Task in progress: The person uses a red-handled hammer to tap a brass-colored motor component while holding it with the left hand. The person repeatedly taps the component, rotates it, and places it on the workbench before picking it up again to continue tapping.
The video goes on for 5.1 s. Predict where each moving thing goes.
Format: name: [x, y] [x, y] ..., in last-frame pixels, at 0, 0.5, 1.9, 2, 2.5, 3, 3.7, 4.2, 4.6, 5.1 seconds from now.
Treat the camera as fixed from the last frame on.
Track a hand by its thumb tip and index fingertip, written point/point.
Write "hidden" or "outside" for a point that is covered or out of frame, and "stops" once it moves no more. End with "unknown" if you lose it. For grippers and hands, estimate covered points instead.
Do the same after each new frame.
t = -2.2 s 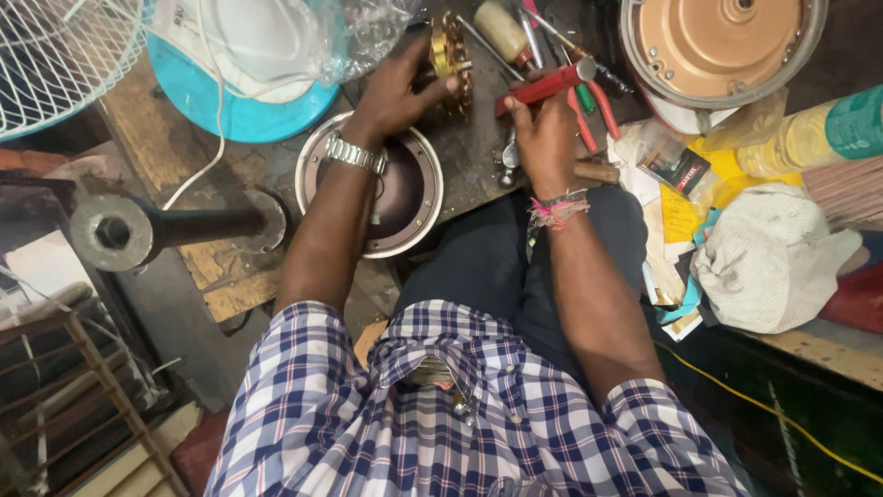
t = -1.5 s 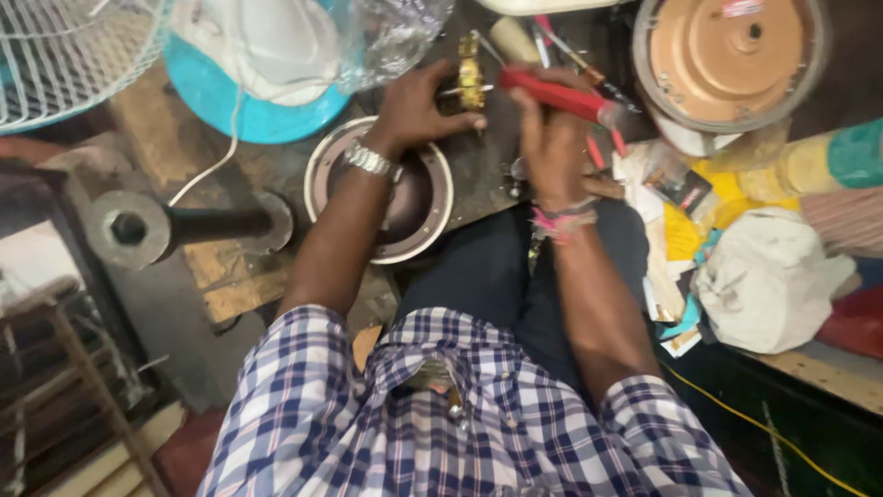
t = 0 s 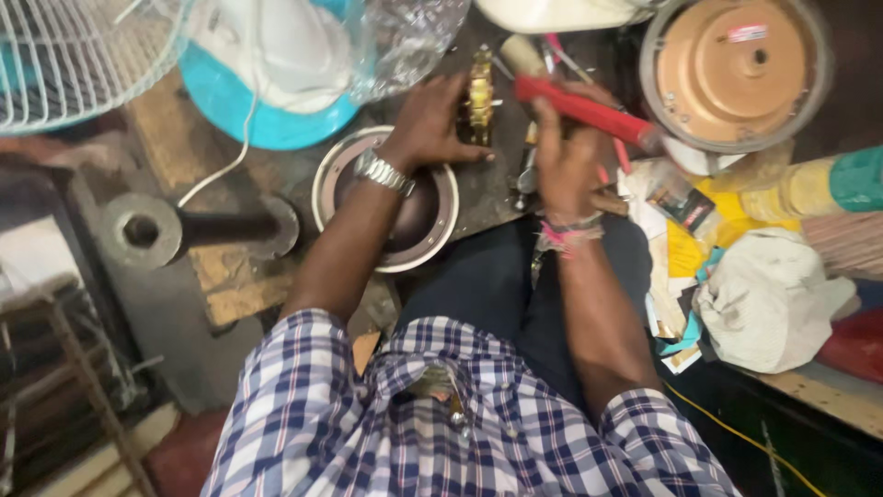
red flat chisel: [585, 112] [568, 121] [589, 120] [580, 128] [587, 132] [588, 117] [594, 141] [553, 123] [590, 129] [585, 141]
brass-colored motor stator: [480, 97] [470, 93] [474, 87] [474, 97] [481, 98] [486, 97] [471, 102] [469, 111] [473, 95] [472, 106]
left hand: [486, 149]/[469, 61] [481, 144]/[462, 61] [484, 153]/[463, 75] [487, 152]/[461, 68] [483, 158]/[465, 61] [481, 152]/[466, 59] [483, 159]/[458, 55] [489, 159]/[463, 53] [486, 163]/[460, 55] [480, 167]/[471, 56]
right hand: [536, 95]/[556, 80] [533, 110]/[555, 96] [541, 108]/[563, 97] [537, 114]/[558, 102] [527, 110]/[552, 98] [535, 102]/[552, 86] [529, 122]/[555, 103] [510, 116]/[518, 99] [538, 116]/[556, 105] [520, 119]/[541, 106]

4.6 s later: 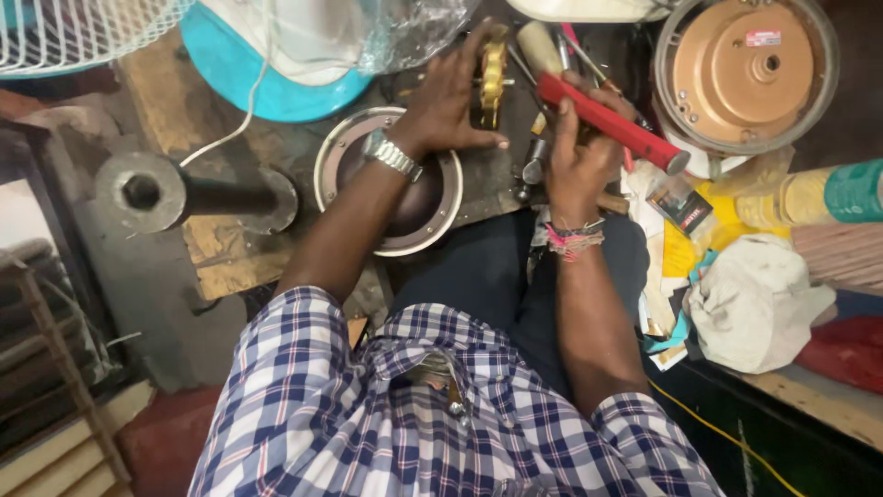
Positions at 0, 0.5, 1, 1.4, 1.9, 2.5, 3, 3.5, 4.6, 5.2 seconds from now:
red flat chisel: [613, 124] [617, 131] [594, 114] [602, 112] [601, 109] [587, 109] [601, 116] [620, 123] [607, 113] [574, 107]
brass-colored motor stator: [493, 80] [491, 91] [492, 99] [496, 87] [494, 96] [496, 106] [492, 94] [493, 95] [495, 103] [496, 94]
left hand: [498, 151]/[484, 36] [492, 155]/[495, 39] [497, 148]/[501, 30] [497, 160]/[495, 44] [496, 148]/[500, 41] [501, 150]/[509, 40] [495, 156]/[495, 39] stops
right hand: [562, 106]/[581, 97] [545, 107]/[568, 95] [540, 98]/[554, 78] [554, 111]/[571, 99] [555, 102]/[574, 87] [543, 100]/[562, 84] [548, 109]/[562, 94] [556, 104]/[582, 89] [556, 98]/[575, 88] [542, 103]/[566, 90]

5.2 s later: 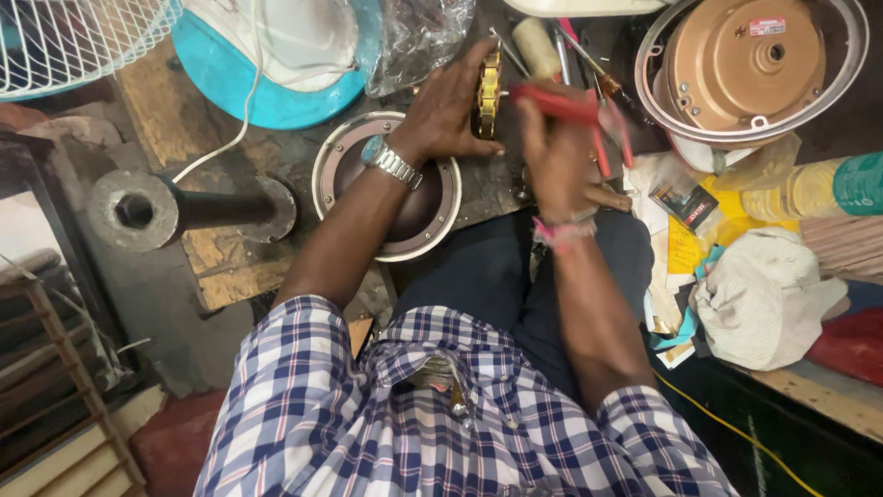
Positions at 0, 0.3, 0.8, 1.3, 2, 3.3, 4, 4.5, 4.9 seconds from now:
red flat chisel: [560, 104] [550, 91] [592, 141] [632, 150] stops
brass-colored motor stator: [490, 91] [487, 86] [477, 76] [477, 84] [483, 113] [483, 89] [479, 90] [495, 93] [517, 108]
left hand: [497, 152]/[485, 40] [498, 151]/[484, 38] [494, 128]/[469, 19] [462, 64]/[456, 24] [495, 107]/[497, 61] [483, 58]/[473, 45] [483, 57]/[468, 33] [483, 83]/[480, 41] [387, 18]/[423, 7]
right hand: [535, 99]/[559, 84] [538, 99]/[547, 87] [572, 123]/[566, 119] [538, 99]/[545, 80] [497, 126]/[499, 110] [510, 102]/[514, 79] [541, 96]/[547, 78] [471, 130]/[513, 74] [531, 111]/[540, 95]

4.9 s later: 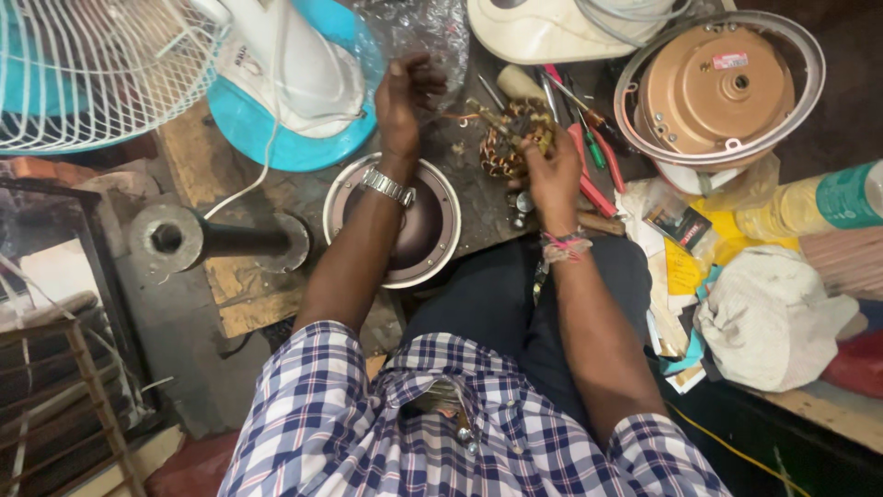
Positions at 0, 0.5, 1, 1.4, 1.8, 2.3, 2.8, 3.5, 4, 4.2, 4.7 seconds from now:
brass-colored motor stator: [516, 138] [496, 145] [484, 155] [488, 152] [488, 151] [491, 157] [491, 156] [490, 158] [493, 153] [502, 128] [513, 120]
left hand: [394, 65]/[426, 54] [475, 100]/[479, 75] [467, 91]/[472, 85] [456, 77]/[457, 81] [449, 71]/[447, 80] [404, 52]/[408, 58] [451, 89]/[450, 73] [476, 103]/[479, 113] [458, 93]/[465, 105] [446, 75]/[452, 87] [478, 100]/[479, 97]
right hand: [529, 140]/[536, 126] [537, 136]/[527, 137] [520, 142]/[513, 149] [522, 136]/[512, 146] [506, 149]/[513, 133] [515, 161]/[512, 147] [517, 158]/[512, 147] [512, 158]/[518, 139] [518, 155]/[518, 135] [530, 142]/[531, 117] [544, 132]/[556, 91]

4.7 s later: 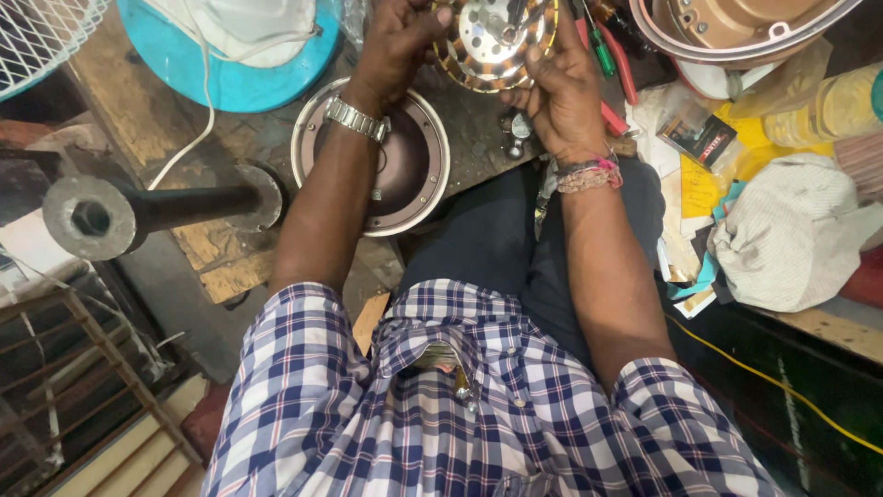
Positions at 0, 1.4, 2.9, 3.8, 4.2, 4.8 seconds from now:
brass-colored motor stator: [494, 36] [493, 32] [795, 235] [751, 219] stops
left hand: [446, 15]/[448, 11] [449, 33]/outside [455, 29]/[465, 20] [465, 37]/[447, 48] [480, 35]/[470, 36] outside
right hand: [528, 49]/outside [526, 57]/outside [796, 261]/[833, 241] unknown

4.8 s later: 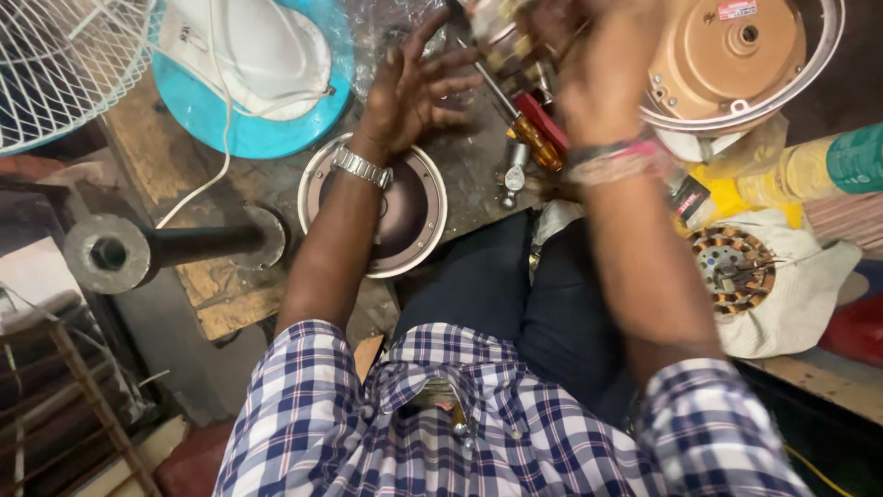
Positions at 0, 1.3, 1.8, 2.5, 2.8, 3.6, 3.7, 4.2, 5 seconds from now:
red flat chisel: [541, 121] [541, 121] [541, 121] [541, 121] [541, 121] [561, 139] [561, 139] [576, 133] [605, 132]
silver-rimmed motor stator with shaft: [508, 34] [462, 91] stops
left hand: [387, 52]/[440, 13] [467, 130]/[457, 35] [467, 123]/[454, 33] [468, 116]/[450, 39] [472, 119]/[448, 36] [468, 118]/[451, 39] [468, 118]/[450, 40] [471, 115]/[450, 35] [478, 136]/[454, 46]
right hand: outside [484, 143]/[499, 95] [471, 187]/[467, 173] [567, 152]/[575, 146] [567, 167]/[576, 159] [596, 154]/[603, 145] [594, 155]/[602, 146] [596, 153]/[609, 135] [577, 144]/[594, 132]

